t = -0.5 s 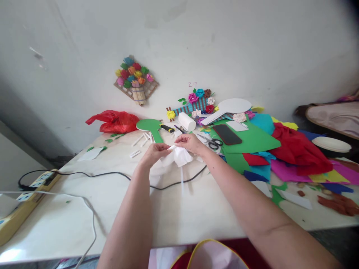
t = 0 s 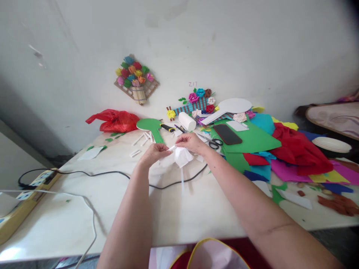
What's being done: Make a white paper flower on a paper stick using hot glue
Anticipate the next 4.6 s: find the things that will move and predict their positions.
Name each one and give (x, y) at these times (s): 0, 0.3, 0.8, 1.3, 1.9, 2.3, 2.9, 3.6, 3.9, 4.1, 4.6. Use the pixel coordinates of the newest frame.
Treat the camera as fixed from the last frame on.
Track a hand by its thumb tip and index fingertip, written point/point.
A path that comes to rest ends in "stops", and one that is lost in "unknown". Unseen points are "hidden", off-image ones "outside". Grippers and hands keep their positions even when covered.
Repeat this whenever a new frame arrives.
white tissue flower on paper stick: (180, 155) (180, 155) (182, 161) (177, 154) (176, 155) (176, 157) (167, 148) (167, 147) stops
white hot glue gun: hidden hidden hidden hidden hidden hidden (187, 148) (183, 148) (183, 141) (184, 133) (180, 132)
left hand: (173, 152)/(167, 153) (172, 151)/(170, 155) (175, 155)/(172, 157) (174, 149)/(170, 153) (175, 150)/(173, 151) (174, 151)/(172, 154) (162, 142)/(161, 144) (159, 141)/(157, 141) stops
right hand: (176, 146)/(177, 144) (176, 148)/(176, 146) (174, 152)/(174, 150) (173, 144)/(176, 148) (174, 146)/(176, 147) (173, 148)/(175, 149) (186, 136)/(188, 139) (189, 151)/(186, 143) (189, 144)/(190, 141) (186, 137)/(189, 137) (180, 141)/(184, 143)

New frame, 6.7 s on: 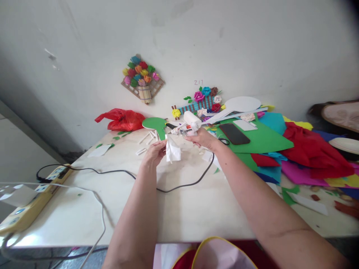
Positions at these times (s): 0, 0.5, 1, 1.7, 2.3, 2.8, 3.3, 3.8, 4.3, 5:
white tissue flower on paper stick: (172, 149) (168, 148) (165, 147) (169, 148) (180, 151) (184, 152) (185, 152) (186, 153) (186, 154) (183, 151)
white hot glue gun: (186, 130) (187, 128) (186, 147) (183, 151) hidden hidden hidden hidden hidden hidden
left hand: (167, 142)/(167, 143) (163, 142)/(162, 142) (159, 139)/(158, 142) (165, 141)/(164, 144) (177, 147)/(175, 149) (178, 148)/(175, 150) (179, 148)/(176, 150) (180, 148)/(178, 149) (180, 150)/(179, 150) (176, 147)/(176, 144)
right hand: (184, 139)/(190, 139) (187, 137)/(188, 137) (189, 149)/(187, 143) (189, 148)/(187, 143) (180, 138)/(183, 143) (182, 145)/(182, 145) (181, 144)/(185, 145) (178, 143)/(186, 145) (179, 143)/(185, 144) (177, 140)/(182, 145)

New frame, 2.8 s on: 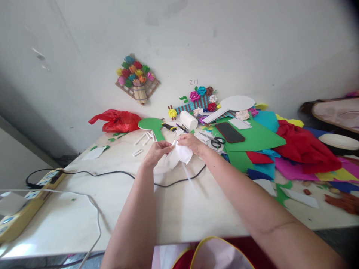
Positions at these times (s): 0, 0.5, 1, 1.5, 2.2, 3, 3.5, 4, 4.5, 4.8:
white tissue flower on paper stick: (181, 152) (182, 152) (183, 153) (183, 154) (179, 151) (168, 142) (168, 140) (167, 137) stops
left hand: (175, 148)/(171, 150) (176, 148)/(173, 150) (176, 148)/(175, 150) (177, 150)/(175, 150) (173, 148)/(172, 144) (164, 139)/(163, 141) (161, 138)/(160, 139) (165, 140)/(161, 140) (168, 140)/(165, 141) (167, 138)/(165, 141)
right hand: (178, 145)/(179, 146) (178, 144)/(181, 146) (175, 143)/(182, 145) (175, 143)/(182, 144) (173, 140)/(179, 145) (181, 132)/(181, 137) (177, 137)/(176, 136) (173, 140)/(171, 136) (172, 141)/(171, 139) (172, 140)/(171, 141)

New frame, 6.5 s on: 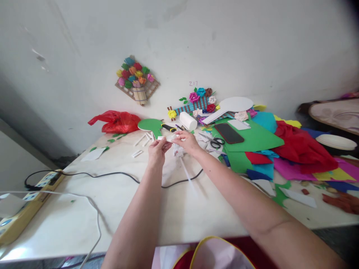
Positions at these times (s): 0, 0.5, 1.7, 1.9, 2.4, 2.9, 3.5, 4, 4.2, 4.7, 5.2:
white tissue flower on paper stick: (169, 138) (170, 138) (160, 136) (163, 133) (169, 133) (169, 134) (169, 134) (166, 135) (165, 135) (168, 136) (168, 136)
left hand: (166, 137)/(164, 141) (163, 137)/(161, 141) (156, 137)/(155, 138) (158, 138)/(157, 137) (163, 139)/(161, 135) (163, 139)/(162, 136) (162, 140)/(161, 137) (158, 138)/(157, 138) (157, 138)/(157, 138) (161, 139)/(160, 138) (161, 140)/(161, 138)
right hand: (172, 141)/(173, 141) (175, 142)/(176, 143) (186, 150)/(183, 144) (181, 143)/(179, 142) (170, 142)/(170, 145) (172, 140)/(174, 146) (175, 140)/(174, 140) (172, 145)/(172, 145) (182, 139)/(178, 138) (216, 141)/(217, 138) (212, 143)/(211, 139)

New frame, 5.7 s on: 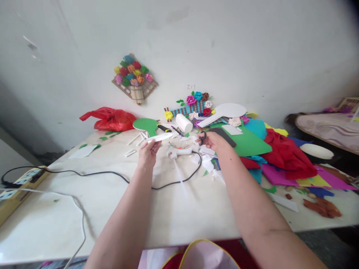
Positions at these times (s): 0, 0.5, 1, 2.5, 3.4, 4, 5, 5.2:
white tissue flower on paper stick: (161, 137) (161, 135) (170, 136) (153, 133) (161, 135) (161, 135) (159, 136) (158, 136)
black-handled scissors: (201, 138) (180, 138) (178, 142) (179, 141) (170, 146) (169, 146) (167, 149) (167, 149)
left hand: (155, 141)/(154, 140) (155, 139)/(154, 139) (165, 141)/(164, 140) (148, 139)/(148, 138) (158, 140)/(156, 140) (157, 140)/(156, 139) stops
right hand: (198, 136)/(200, 138) (176, 136)/(180, 137) (172, 138)/(178, 138) (176, 139)/(177, 147) (163, 145)/(167, 150) (163, 148)/(168, 151) (159, 150)/(165, 152) (158, 150)/(165, 152)

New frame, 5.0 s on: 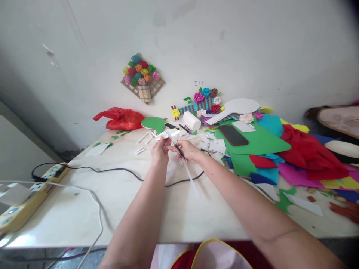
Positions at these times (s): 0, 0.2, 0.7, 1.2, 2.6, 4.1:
white tissue flower on paper stick: (167, 134) (167, 134) (164, 136) (165, 134) (164, 140) (171, 144)
black-handled scissors: (176, 147) (176, 147) (178, 146) (178, 146) (190, 145) (184, 148)
right hand: (167, 148)/(174, 150) (167, 148)/(174, 150) (171, 144)/(175, 149) (170, 144)/(175, 149) (188, 147)/(191, 152) (180, 151)/(185, 155)

